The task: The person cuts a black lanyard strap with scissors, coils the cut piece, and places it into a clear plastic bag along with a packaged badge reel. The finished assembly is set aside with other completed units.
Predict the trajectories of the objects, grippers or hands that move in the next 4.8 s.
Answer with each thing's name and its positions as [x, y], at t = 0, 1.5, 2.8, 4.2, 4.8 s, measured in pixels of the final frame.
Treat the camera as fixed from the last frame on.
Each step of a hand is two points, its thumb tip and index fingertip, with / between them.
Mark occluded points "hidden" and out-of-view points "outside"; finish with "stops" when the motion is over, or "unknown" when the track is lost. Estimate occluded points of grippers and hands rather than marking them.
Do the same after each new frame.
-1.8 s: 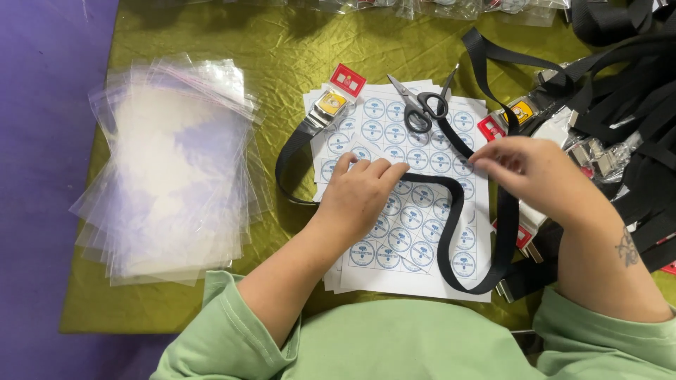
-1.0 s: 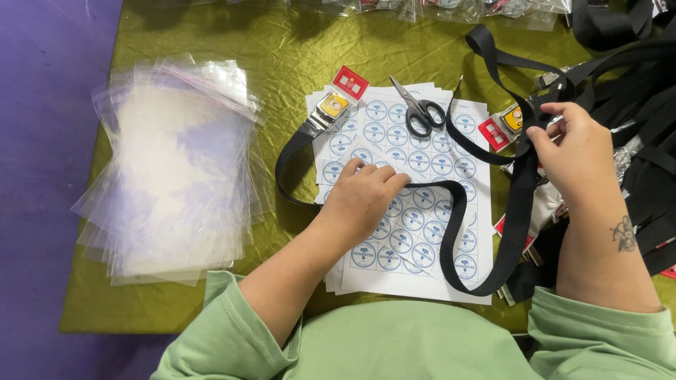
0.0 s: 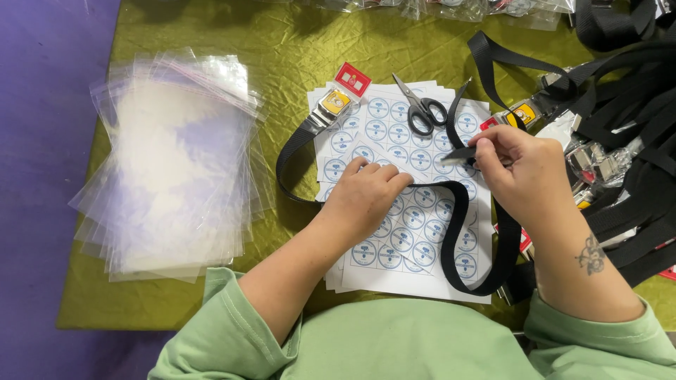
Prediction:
black strap with yellow buckle and red tag: [456, 191] [427, 219] [424, 230] [406, 189] [411, 190]
left hand: [373, 190]/[405, 181] [402, 188]/[401, 173] [351, 153]/[354, 144] [373, 195]/[387, 147] [371, 190]/[381, 174]
right hand: [482, 143]/[475, 149] [445, 186]/[434, 187] [427, 198]/[412, 185] [443, 185]/[436, 199] [447, 180]/[435, 164]

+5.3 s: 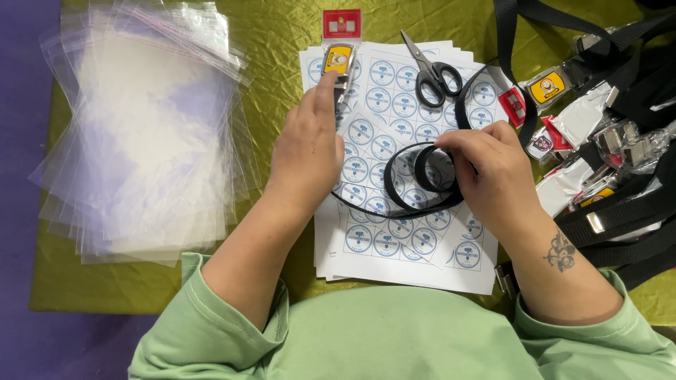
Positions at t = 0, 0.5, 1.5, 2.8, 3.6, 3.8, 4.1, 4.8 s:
black strap with yellow buckle and red tag: [412, 177] [404, 181] [421, 192] [433, 172] [433, 177] [433, 177] [430, 174] [444, 168]
left hand: [327, 133]/[330, 73] [300, 109]/[301, 52] [375, 154]/[392, 108] [398, 150]/[390, 150] [367, 178]/[373, 166] [366, 165]/[372, 156] [381, 156]/[397, 135] [436, 181]/[439, 153]
right hand: [460, 145]/[441, 141] [443, 153]/[427, 147] [439, 161]/[442, 126] [465, 139]/[450, 129] [504, 144]/[497, 123] [507, 143]/[501, 120] [469, 154]/[470, 140] [484, 128]/[484, 125]

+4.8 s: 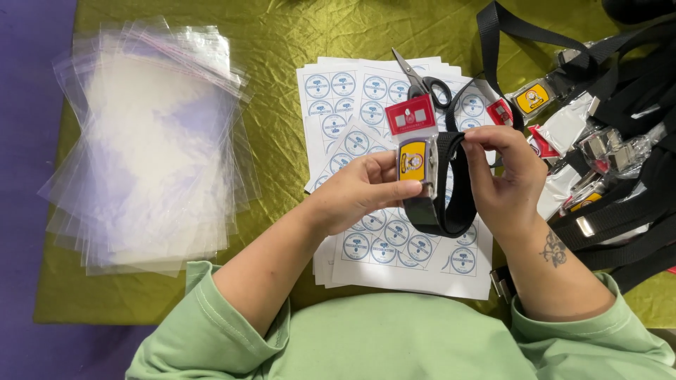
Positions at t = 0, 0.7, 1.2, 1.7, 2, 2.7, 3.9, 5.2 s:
black strap with yellow buckle and red tag: [435, 177] [405, 144] [407, 148] [428, 129] [416, 144] [416, 148] [411, 157] [416, 145]
left hand: [427, 190]/[430, 164] [422, 187]/[408, 151] [418, 162]/[411, 158] [412, 149]/[406, 137] [393, 169]/[395, 121] [385, 180]/[383, 154] [356, 150]/[363, 124] [188, 99]/[148, 76]
right hand: [471, 139]/[470, 137] [420, 182]/[429, 140] [437, 172]/[442, 139] [430, 174]/[435, 149] [404, 182]/[404, 164] [411, 190]/[409, 172] [395, 199]/[407, 162] [409, 176]/[415, 168]

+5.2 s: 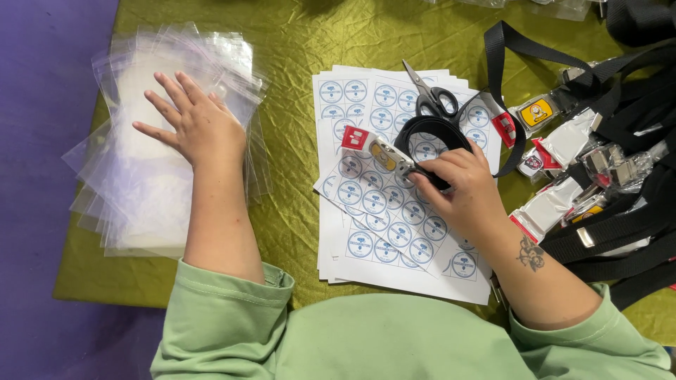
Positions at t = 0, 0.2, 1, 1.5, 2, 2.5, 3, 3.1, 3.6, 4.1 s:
black strap with yellow buckle and red tag: [423, 150] [426, 147] [448, 128] [453, 124] [455, 123] [436, 131] [425, 146] [426, 144] [431, 135] [427, 137]
clear plastic bag: [174, 142] [179, 130] [303, 123] [297, 121] [296, 119] [294, 117] [294, 116] [294, 116] [286, 117] [292, 58]
left hand: [211, 97]/[176, 75] [209, 89]/[176, 61] [394, 142]/[379, 88] [375, 153]/[365, 134] [346, 140]/[361, 120] [356, 128]/[357, 118] [335, 133]/[348, 114] [334, 130]/[348, 109] [326, 123]/[338, 102] [345, 116]/[366, 98]
right hand: [414, 179]/[420, 172] [420, 174]/[426, 169] [449, 157]/[453, 150] [452, 148]/[454, 147] [455, 145]/[455, 146] [439, 153]/[440, 149] [428, 165]/[434, 157] [430, 164]/[436, 157] [437, 155]/[443, 149] [436, 158]/[441, 150]

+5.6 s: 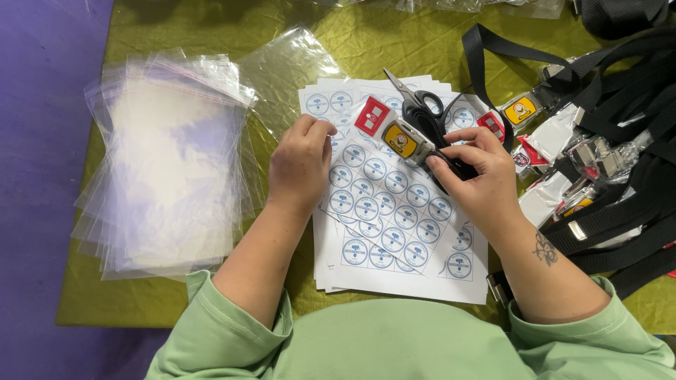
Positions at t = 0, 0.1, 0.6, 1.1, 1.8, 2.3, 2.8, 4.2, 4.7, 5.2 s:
black strap with yellow buckle and red tag: [423, 139] [422, 139] [422, 139] [410, 176] [417, 156] [408, 154] [419, 145] [396, 153] [387, 145] [383, 141]
clear plastic bag: [301, 95] [301, 95] [290, 89] [301, 91] [331, 81] [325, 81] [349, 74] [357, 126] [353, 116] [355, 103]
left hand: [324, 140]/[332, 134] [322, 141]/[332, 138] [311, 140]/[317, 113] [328, 143]/[351, 108] [367, 155]/[396, 122] [371, 155]/[392, 121] [377, 163]/[410, 134] [390, 157]/[394, 142] [357, 137]/[372, 132] [388, 160]/[380, 124]
right hand: [432, 158]/[439, 153] [432, 158]/[439, 153] [432, 158]/[437, 153] [420, 169]/[419, 181] [428, 150]/[421, 166] [412, 171]/[415, 162] [426, 157]/[430, 153] [400, 185]/[411, 169] [407, 191]/[416, 167] [405, 183]/[398, 171]

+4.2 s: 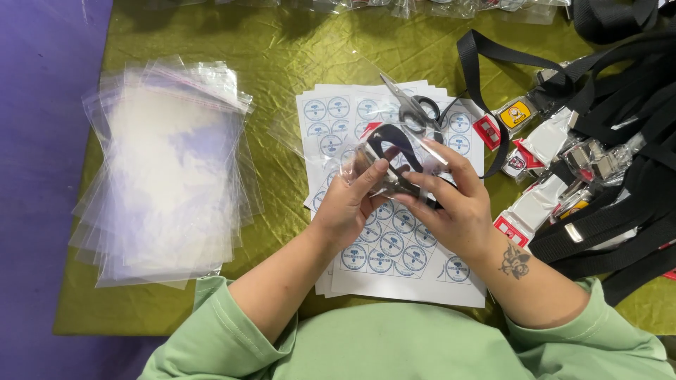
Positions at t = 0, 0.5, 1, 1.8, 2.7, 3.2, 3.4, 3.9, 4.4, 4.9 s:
black strap with yellow buckle and red tag: [393, 158] [384, 150] [380, 146] [392, 137] [381, 142] [367, 133] [368, 132] [395, 144] [387, 142] [391, 140]
clear plastic bag: [354, 132] [350, 122] [351, 109] [352, 104] [346, 116] [340, 112] [340, 112] [381, 125] [378, 128] [403, 143]
left hand: [387, 162]/[391, 147] [354, 143]/[369, 137] [385, 165]/[377, 129] [382, 163]/[386, 133] [360, 151]/[373, 131] [345, 141]/[363, 124] [343, 144]/[361, 120] [386, 166]/[394, 149] [371, 154]/[367, 120] [398, 185]/[394, 149]
right hand: [397, 189]/[408, 174] [405, 195]/[413, 172] [403, 188]/[395, 176] [409, 186]/[408, 173] [441, 163]/[489, 135] [441, 162]/[457, 158] [415, 181]/[411, 169] [405, 189]/[400, 174] [399, 194]/[402, 171] [396, 192]/[401, 173]

